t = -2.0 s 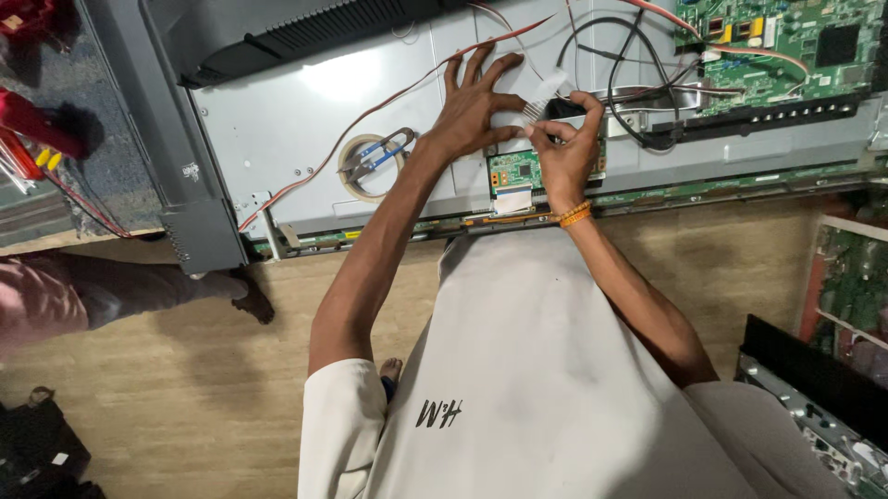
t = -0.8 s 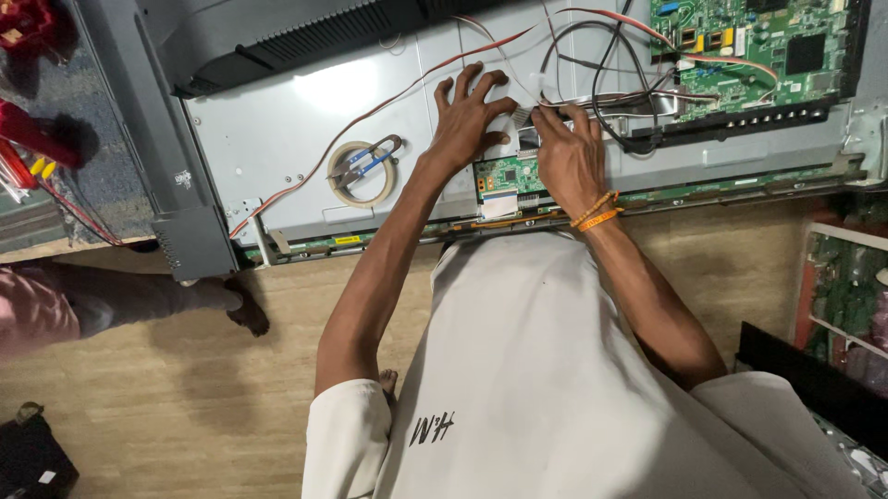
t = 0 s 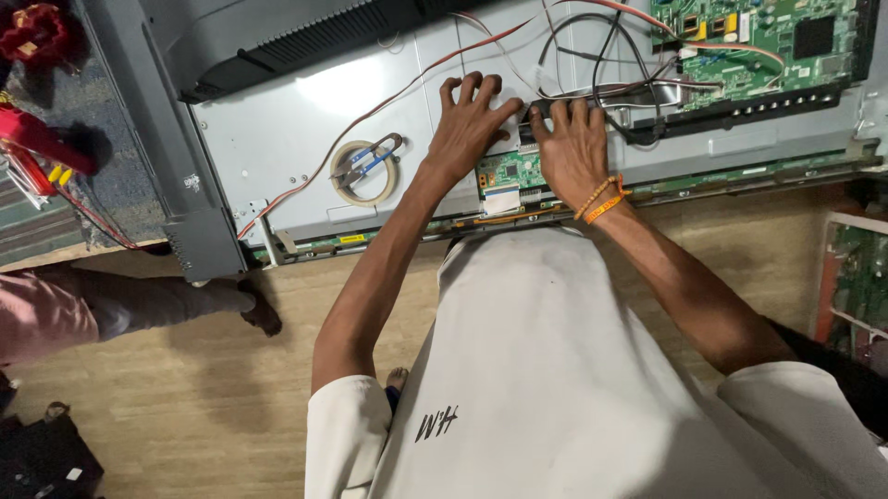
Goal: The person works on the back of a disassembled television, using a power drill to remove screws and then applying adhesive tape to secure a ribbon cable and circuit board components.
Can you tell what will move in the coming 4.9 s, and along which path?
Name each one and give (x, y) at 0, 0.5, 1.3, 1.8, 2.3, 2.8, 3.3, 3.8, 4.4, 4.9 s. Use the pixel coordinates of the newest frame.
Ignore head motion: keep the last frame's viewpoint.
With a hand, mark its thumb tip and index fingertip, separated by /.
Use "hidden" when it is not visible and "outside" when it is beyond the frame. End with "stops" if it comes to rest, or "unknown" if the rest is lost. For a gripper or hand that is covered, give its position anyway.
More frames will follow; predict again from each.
left hand: (503, 137)/(515, 108) (496, 140)/(511, 117) (512, 126)/(503, 104) (511, 115)/(506, 110) (504, 133)/(524, 100) (541, 130)/(537, 88) (544, 140)/(529, 98) (488, 150)/(479, 139) (463, 198)/(458, 194) (510, 280)/(492, 290)
right hand: (546, 139)/(535, 111) (549, 138)/(534, 110) (551, 136)/(534, 111) (549, 138)/(535, 112) (557, 140)/(547, 98) (558, 131)/(553, 76) (570, 180)/(553, 145) (615, 177)/(607, 154) (623, 161)/(614, 145) (619, 163)/(606, 150)

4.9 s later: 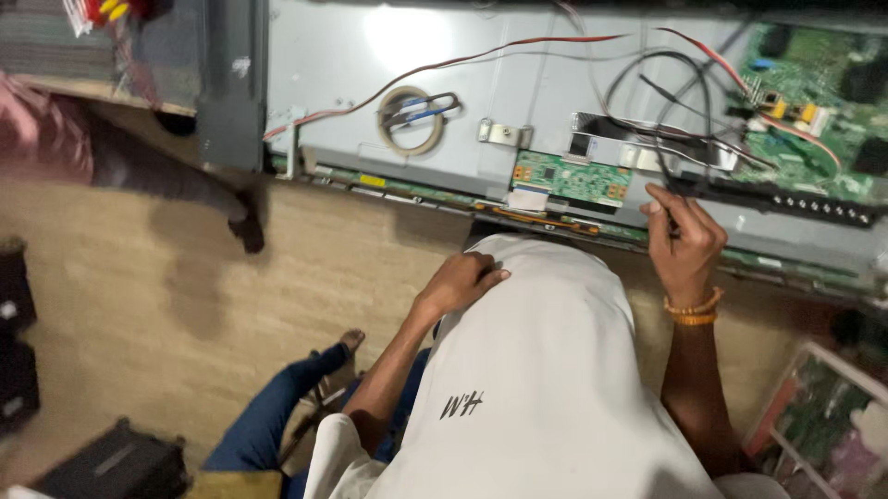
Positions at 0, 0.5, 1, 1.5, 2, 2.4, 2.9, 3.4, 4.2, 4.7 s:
roll of adhesive tape: (409, 121) (409, 121) (412, 116) (310, 72) (151, 35) (151, 47) stops
blue-handled snips: (420, 111) (420, 111) (413, 134) (302, 96) (241, 84) (197, 75) (148, 66) (148, 66) (148, 66) hidden
red and white wire: (437, 65) (437, 65) (437, 65) (437, 65) (437, 65) (437, 65) (456, 67) (456, 62) (454, 68) (448, 69)
left hand: (510, 273)/(488, 278) (508, 271)/(491, 286) (395, 161)/(382, 146) (312, 91)/(314, 81) (161, 43)/(139, 16) (215, 69)/(187, 49) (283, 125)/(275, 118) (283, 112)/(279, 106) (248, 103)/(252, 98) (254, 115)/(257, 108)
right hand: (658, 200)/(650, 183) (498, 185)/(494, 150) (422, 158)/(425, 127) (326, 155)/(315, 106) (389, 175)/(394, 156) (387, 182)/(392, 165) (368, 180)/(367, 162) (357, 177)/(356, 162) (374, 180)/(374, 167) (379, 182)/(380, 169)

